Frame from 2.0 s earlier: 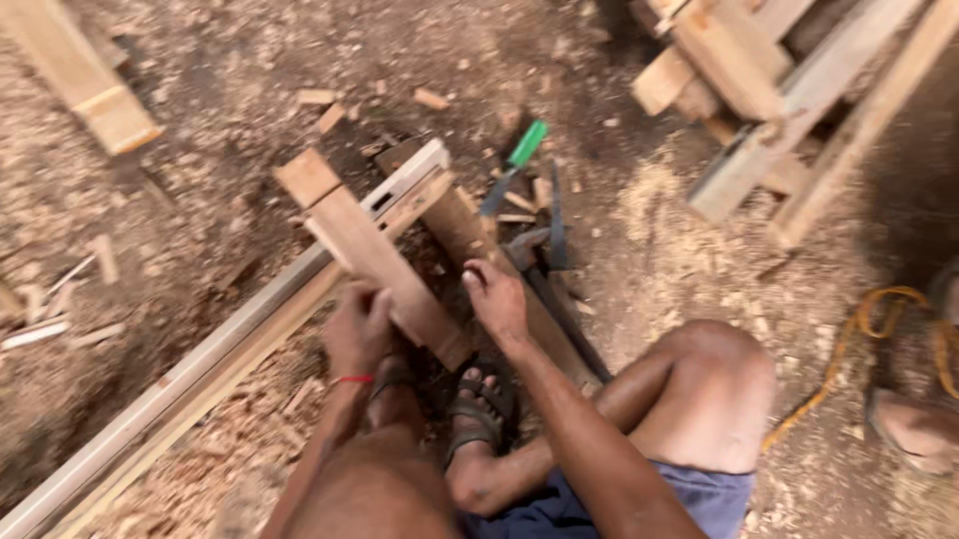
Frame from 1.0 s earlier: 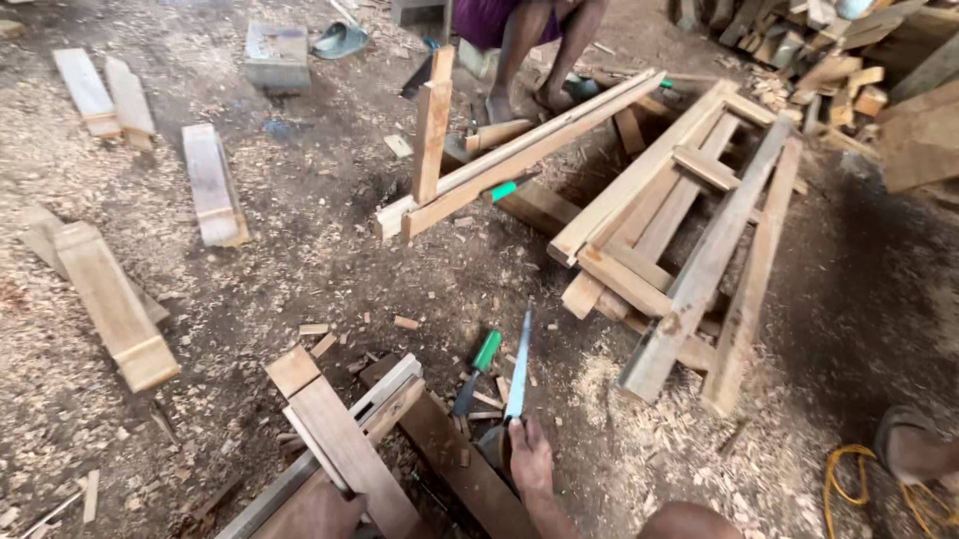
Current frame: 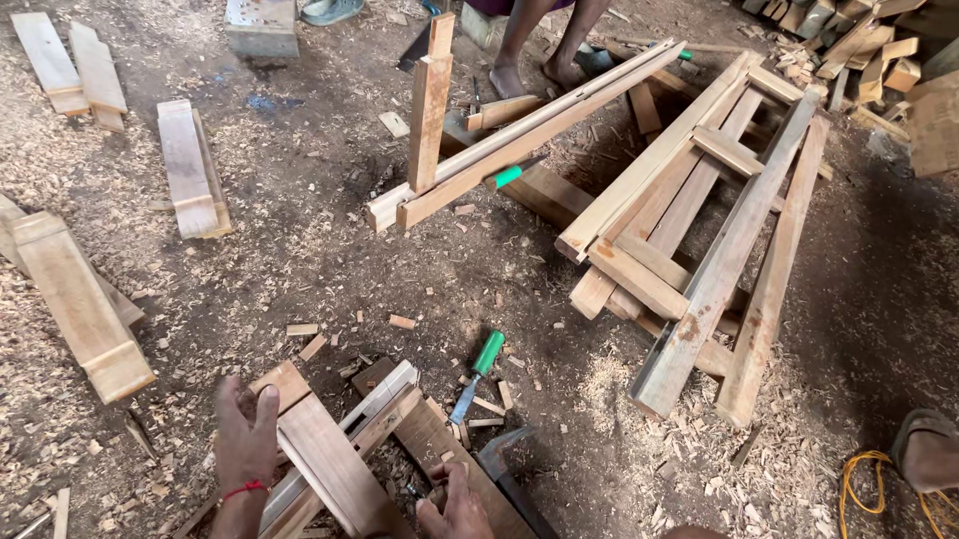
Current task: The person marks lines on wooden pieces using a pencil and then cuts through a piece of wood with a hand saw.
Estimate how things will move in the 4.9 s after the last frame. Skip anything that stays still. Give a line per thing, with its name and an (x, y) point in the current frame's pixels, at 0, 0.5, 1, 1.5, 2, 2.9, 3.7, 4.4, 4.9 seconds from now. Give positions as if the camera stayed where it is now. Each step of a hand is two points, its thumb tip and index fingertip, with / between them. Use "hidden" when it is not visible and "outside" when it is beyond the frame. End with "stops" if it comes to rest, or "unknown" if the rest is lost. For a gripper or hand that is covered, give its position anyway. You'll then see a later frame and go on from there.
short wooden plank with tenon ends: (333, 463) (339, 465) (324, 470) (323, 460) (318, 456) (317, 463) (317, 469) (315, 462) (304, 462)
narrow hand saw with wooden handle: (458, 397) (409, 400) (379, 425) (324, 426) (289, 414) (265, 398) (252, 388) (292, 431) (285, 423)
left hand: (269, 390)/(245, 380) (264, 380)/(260, 378) (262, 379)/(260, 377) (246, 378)/(246, 378) (250, 374)/(250, 376) (252, 374)/(248, 379) (249, 380)/(244, 389) (244, 378)/(245, 384) (239, 376)/(244, 378)
right hand: (425, 503)/(440, 471) (431, 488)/(430, 451) (410, 468)/(411, 453) (361, 452)/(360, 444) (339, 455)/(339, 447) (320, 442)/(327, 447) (308, 434)/(313, 435) (333, 470)/(339, 464) (325, 462)/(334, 462)

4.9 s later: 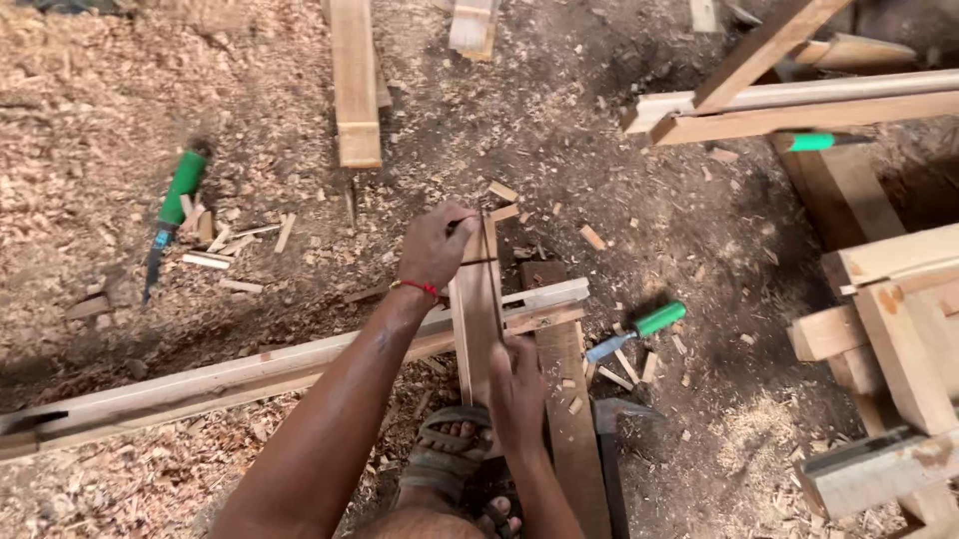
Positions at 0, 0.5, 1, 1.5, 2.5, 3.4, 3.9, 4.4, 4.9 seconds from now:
narrow hand saw with wooden handle: (494, 293) (490, 270) (480, 229) (481, 215) (502, 302) (506, 308) (505, 301) (496, 276) (489, 252)
right hand: (498, 345)/(496, 345) (496, 319)/(497, 320) (489, 282)/(492, 285) (490, 284)/(496, 282) (503, 341)/(514, 336) (516, 357)/(516, 354) (512, 345)/(518, 344) (501, 325)/(509, 324) (497, 297)/(503, 305)

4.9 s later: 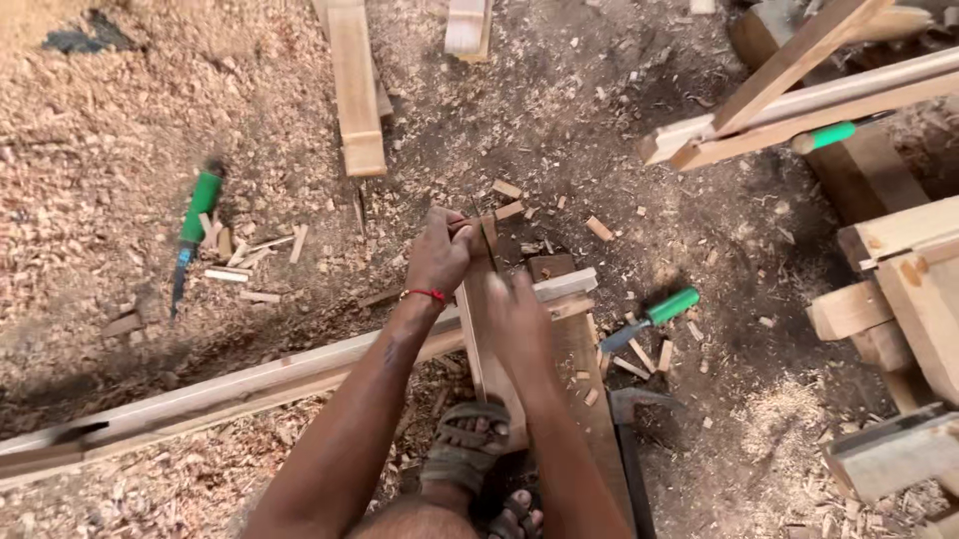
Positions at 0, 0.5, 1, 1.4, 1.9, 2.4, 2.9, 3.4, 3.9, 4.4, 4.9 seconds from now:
narrow hand saw with wooden handle: (489, 249) (482, 227) (489, 258) (485, 234) (499, 282) (509, 302) (513, 320) (488, 253) (515, 305) (512, 304) (497, 262)
right hand: (498, 293)/(506, 301) (490, 273)/(503, 276) (500, 293)/(510, 292) (496, 286)/(505, 293) (505, 317)/(516, 308) (515, 348)/(529, 339) (531, 380)/(542, 368) (505, 297)/(518, 280) (519, 346)/(537, 320) (526, 350)/(546, 327) (509, 307)/(530, 283)

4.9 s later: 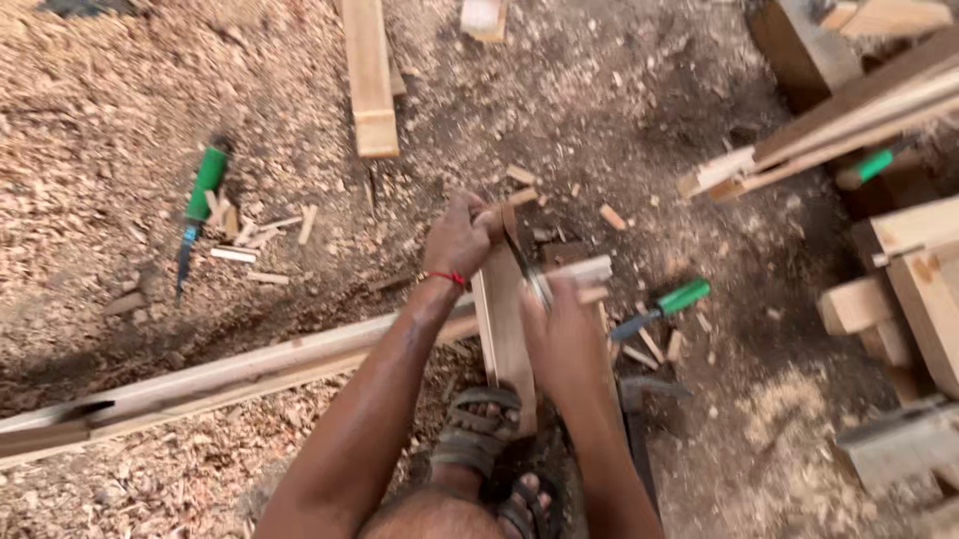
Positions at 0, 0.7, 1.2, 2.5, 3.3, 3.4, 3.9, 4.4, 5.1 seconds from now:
short wooden plank with tenon ends: (502, 319) (493, 315) (492, 307) (489, 303) (483, 311) stops
narrow hand saw with wooden handle: (517, 255) (507, 237) (539, 279) (522, 229) (529, 252) (517, 229) (517, 244) (532, 243) (527, 237)
left hand: (484, 211)/(475, 202) (490, 198)/(476, 202) (492, 198)/(476, 200) (516, 208)/(499, 208) (497, 202)/(484, 203) (498, 200)/(483, 206) (488, 201)/(478, 203) stops
right hand: (528, 302)/(549, 278) (523, 283)/(536, 258) (553, 307)/(562, 280) (532, 254)/(541, 233) (554, 269)/(564, 242) (530, 246)/(542, 228) (535, 251)/(537, 245) (562, 250)/(567, 256) (563, 235)/(565, 246)

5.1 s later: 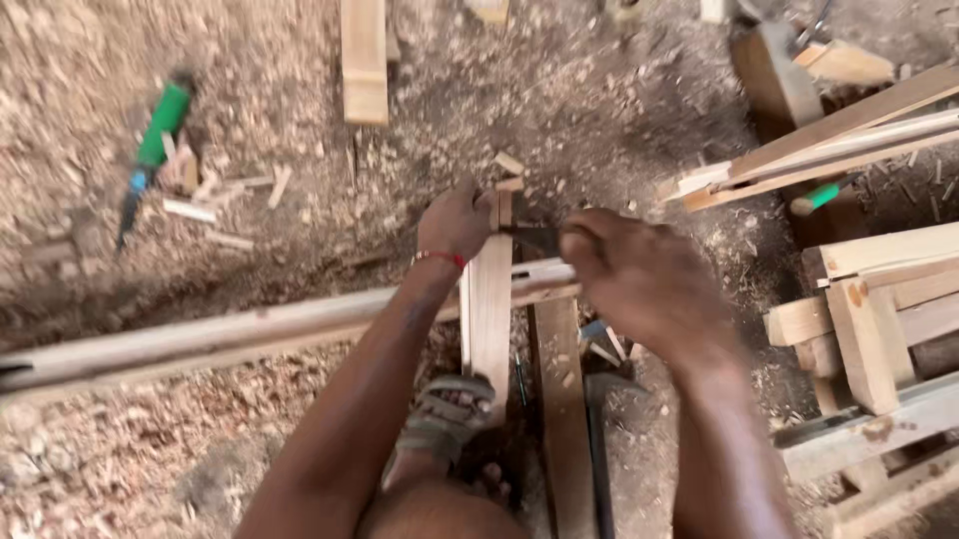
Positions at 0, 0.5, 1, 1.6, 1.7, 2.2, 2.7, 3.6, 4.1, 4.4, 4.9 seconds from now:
short wooden plank with tenon ends: (487, 308) (495, 310) (510, 331) (603, 391) (640, 452) (543, 376) (506, 327) (485, 333) (491, 284) (493, 266) (500, 268)
narrow hand saw with wooden handle: (539, 237) (520, 230) (682, 490) outside outside outside outside (535, 403) (477, 264) (466, 254) (457, 259)
left hand: (490, 196)/(474, 198) (487, 194)/(477, 202) (489, 235)/(472, 228) (563, 301)/(574, 270) (592, 352)/(619, 319) (520, 321)/(544, 285) (469, 258)/(461, 236) (432, 197)/(431, 176) (438, 179)/(437, 175) (439, 180)/(436, 185) (440, 182)/(437, 189)
right hand: (579, 238)/(576, 248) (549, 250)/(545, 261) outside/(752, 520) outside outside outside outside (551, 454)/(528, 436) (488, 314)/(474, 339) (476, 309)/(466, 330) (469, 300)/(460, 301)

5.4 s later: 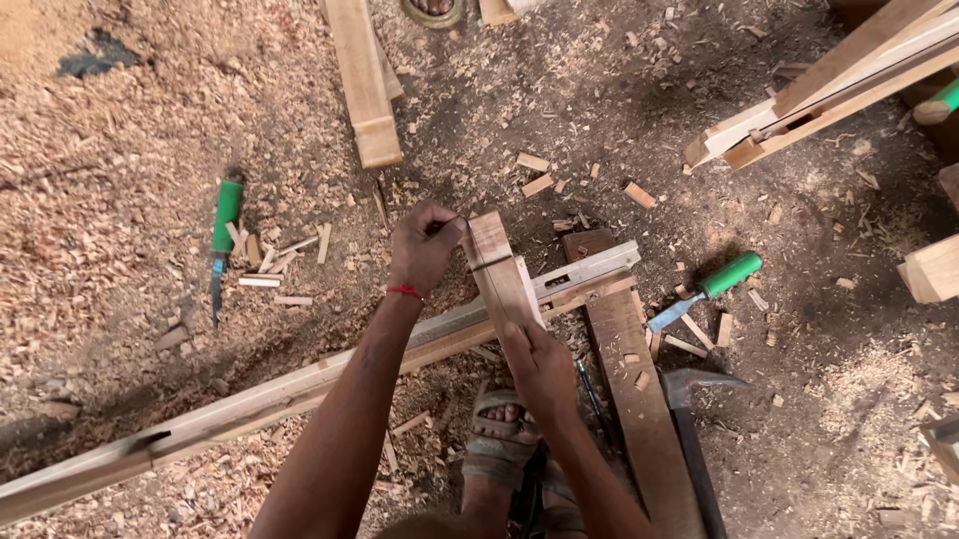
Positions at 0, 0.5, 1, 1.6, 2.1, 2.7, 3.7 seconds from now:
narrow hand saw with wooden handle: (489, 284) (489, 281) (486, 271) (491, 283) (496, 291) (508, 302) (514, 274)
left hand: (457, 225)/(456, 233) (458, 225)/(455, 234) (457, 224)/(456, 232) (457, 225)/(455, 234) (459, 221)/(459, 229) (464, 221)/(465, 219) (475, 211)/(476, 212)
right hand: (510, 326)/(506, 349) (508, 324)/(506, 341) (506, 313)/(505, 314) (512, 324)/(509, 343) (511, 330)/(510, 332) (533, 352)/(527, 383) (534, 325)/(535, 353)

